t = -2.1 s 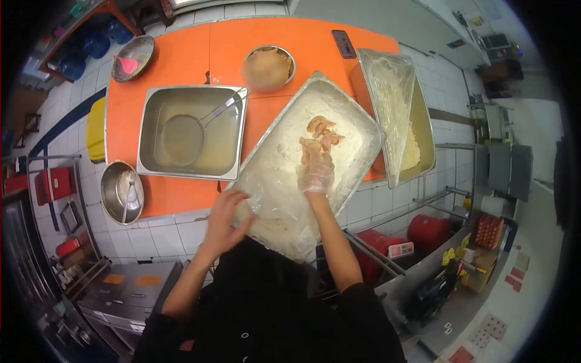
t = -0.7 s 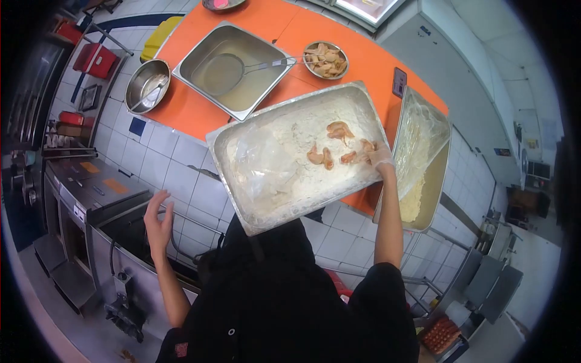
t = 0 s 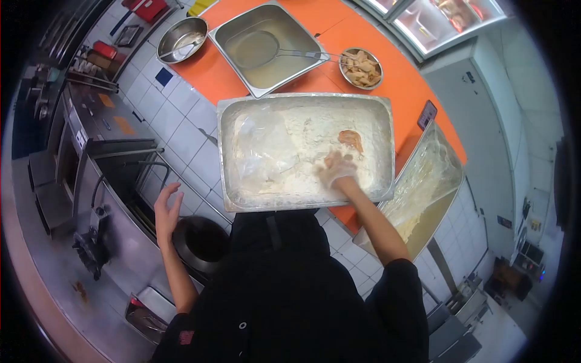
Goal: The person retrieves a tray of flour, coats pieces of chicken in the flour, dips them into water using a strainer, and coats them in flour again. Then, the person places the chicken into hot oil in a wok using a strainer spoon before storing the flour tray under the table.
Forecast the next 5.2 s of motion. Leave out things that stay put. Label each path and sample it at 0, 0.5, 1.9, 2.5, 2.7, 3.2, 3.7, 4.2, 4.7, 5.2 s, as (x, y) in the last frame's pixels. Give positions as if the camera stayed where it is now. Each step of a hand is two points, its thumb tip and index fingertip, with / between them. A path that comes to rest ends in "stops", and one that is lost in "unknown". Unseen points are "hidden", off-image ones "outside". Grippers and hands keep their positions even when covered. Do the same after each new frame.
handful of chicken pieces: (342, 151) (345, 141) (335, 160) (345, 152) (339, 148) (344, 136) (314, 163) (332, 137) (340, 137) (333, 149)
left hand: (181, 195)/(178, 185) (179, 215)/(175, 207) (192, 226)/(188, 218) (195, 232)/(191, 225) (199, 230)/(195, 223) (197, 235)/(192, 228) unknown
right hand: (320, 167)/(329, 156) (336, 147)/(339, 132) (314, 178)/(322, 150) (343, 182)/(349, 169) (307, 181)/(322, 160) (334, 139)/(346, 118) (304, 175)/(306, 156) (316, 151)/(322, 128) (338, 141)/(343, 130) (339, 151)/(340, 140)

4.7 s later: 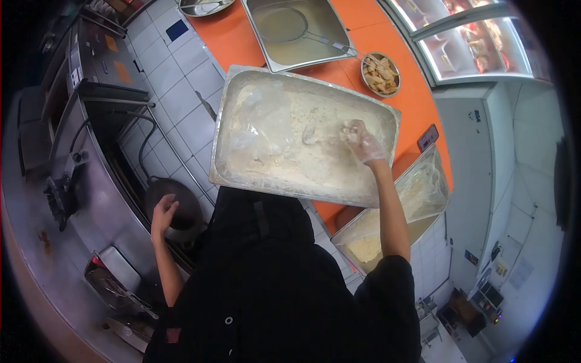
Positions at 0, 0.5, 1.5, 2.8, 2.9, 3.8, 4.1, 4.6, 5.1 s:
wire mesh strainer with long handle: (290, 27) (290, 27) (290, 27) (278, 21) (278, 21) (291, 14) (288, 8) (287, 14) (286, 22)
handful of chicken pieces: (345, 134) (333, 144) (367, 154) (296, 24) (284, 19) (296, 6) outside (293, 1) (294, 3)
left hand: (177, 204)/(173, 195) (181, 202)/(178, 194) (177, 168)/(177, 160) (245, 50)/(254, 45) (244, 45)/(254, 42) (266, 30)/(265, 33) (262, 30)/(263, 26) (257, 39)/(258, 29) (243, 62)/(247, 43)
right hand: (343, 138)/(350, 129) (338, 148)/(342, 137) (368, 142)/(367, 137) (288, 25)/(292, 15) (276, 14)/(289, 9) (318, 36)/(325, 34) (307, 43)/(315, 39) (318, 13)/(318, 15) (285, 8)/outside

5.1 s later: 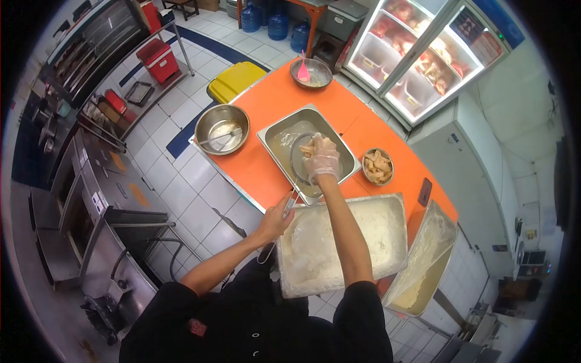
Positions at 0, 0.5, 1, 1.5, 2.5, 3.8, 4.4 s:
wire mesh strainer with long handle: (310, 162) (304, 168) (304, 165) (305, 173) (303, 143) (299, 162) (304, 162)
handful of chicken pieces: (315, 148) (304, 156) (312, 161) (376, 262) (371, 266) (369, 243) (369, 247)
left hand: (294, 210)/(290, 192) (292, 212)/(289, 194) (296, 211)/(291, 194) (292, 181)/(292, 184) (291, 175)/(289, 166) (283, 187)/(284, 178) (293, 187)/(286, 168)
right hand: (310, 154)/(316, 141) (300, 159)/(306, 147) (309, 147)/(308, 147) (377, 253)/(378, 247) (373, 256)/(374, 254) (365, 216)/(374, 213) (331, 258)/(342, 248)

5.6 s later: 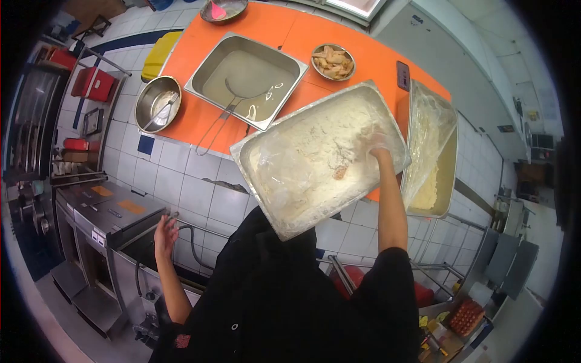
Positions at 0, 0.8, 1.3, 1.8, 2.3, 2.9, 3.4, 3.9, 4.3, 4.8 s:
handful of chicken pieces: (361, 145) (330, 172) (349, 155) (361, 148) (374, 151) (361, 148) (347, 150) (356, 150) (350, 153) (354, 142)
left hand: (162, 217)/(168, 215) (182, 232)/(185, 233) (179, 238)/(184, 237) (182, 244)/(186, 244) (177, 241)/(181, 240) (180, 232)/(183, 230) (183, 236)/(186, 236) (196, 254)/(199, 253) (226, 272)/(229, 269) (261, 290)/(263, 287)
right hand: (355, 138)/(369, 126) (315, 187)/(318, 163) (348, 162)/(348, 140) (312, 185)/(320, 169) (362, 147)/(371, 139) (344, 163)/(363, 138) (342, 166)/(349, 144) (314, 184)/(306, 154) (331, 179)/(331, 165) (298, 137)/(318, 120)

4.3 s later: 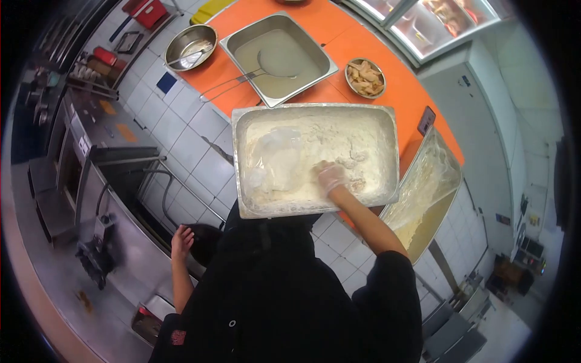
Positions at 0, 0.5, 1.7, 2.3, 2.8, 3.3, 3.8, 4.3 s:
handful of chicken pieces: (343, 167) (350, 157) (342, 159) (349, 147) (341, 176) (353, 152) (365, 150) (340, 176)
left hand: (180, 226)/(185, 225) (205, 258)/(208, 256) (215, 255)/(218, 254) (217, 255)/(220, 253) (221, 251)/(224, 250) (218, 256)/(221, 255) (221, 252)/(223, 250) (224, 249)/(227, 248)
right hand: (315, 182)/(321, 170) (301, 129)/(326, 123) (323, 180)/(332, 152) (336, 137)/(351, 121) (328, 191)/(336, 170) (356, 153)/(360, 133) (354, 152)/(353, 142) (328, 192)/(328, 174)

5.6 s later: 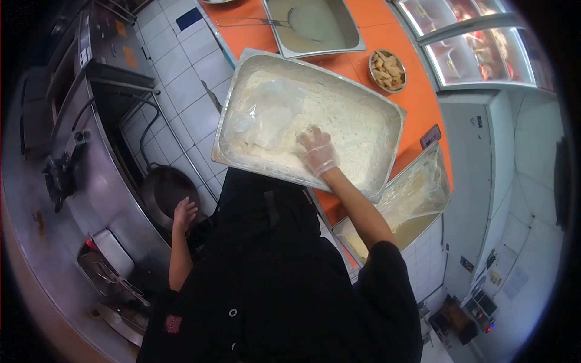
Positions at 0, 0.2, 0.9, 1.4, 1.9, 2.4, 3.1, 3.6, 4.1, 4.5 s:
handful of chicken pieces: (311, 141) (325, 135) (321, 138) (323, 142) (342, 134) (335, 138) (349, 132) (333, 133) (335, 133) (328, 123)
right hand: (302, 150)/(303, 135) (321, 138)/(325, 126) (318, 149)/(325, 124) (316, 153)/(315, 138) (336, 170)/(347, 156) (316, 156)/(327, 146) (337, 134)/(343, 118) (336, 160)/(338, 155) (341, 135)/(348, 131) (325, 113)/(329, 106)

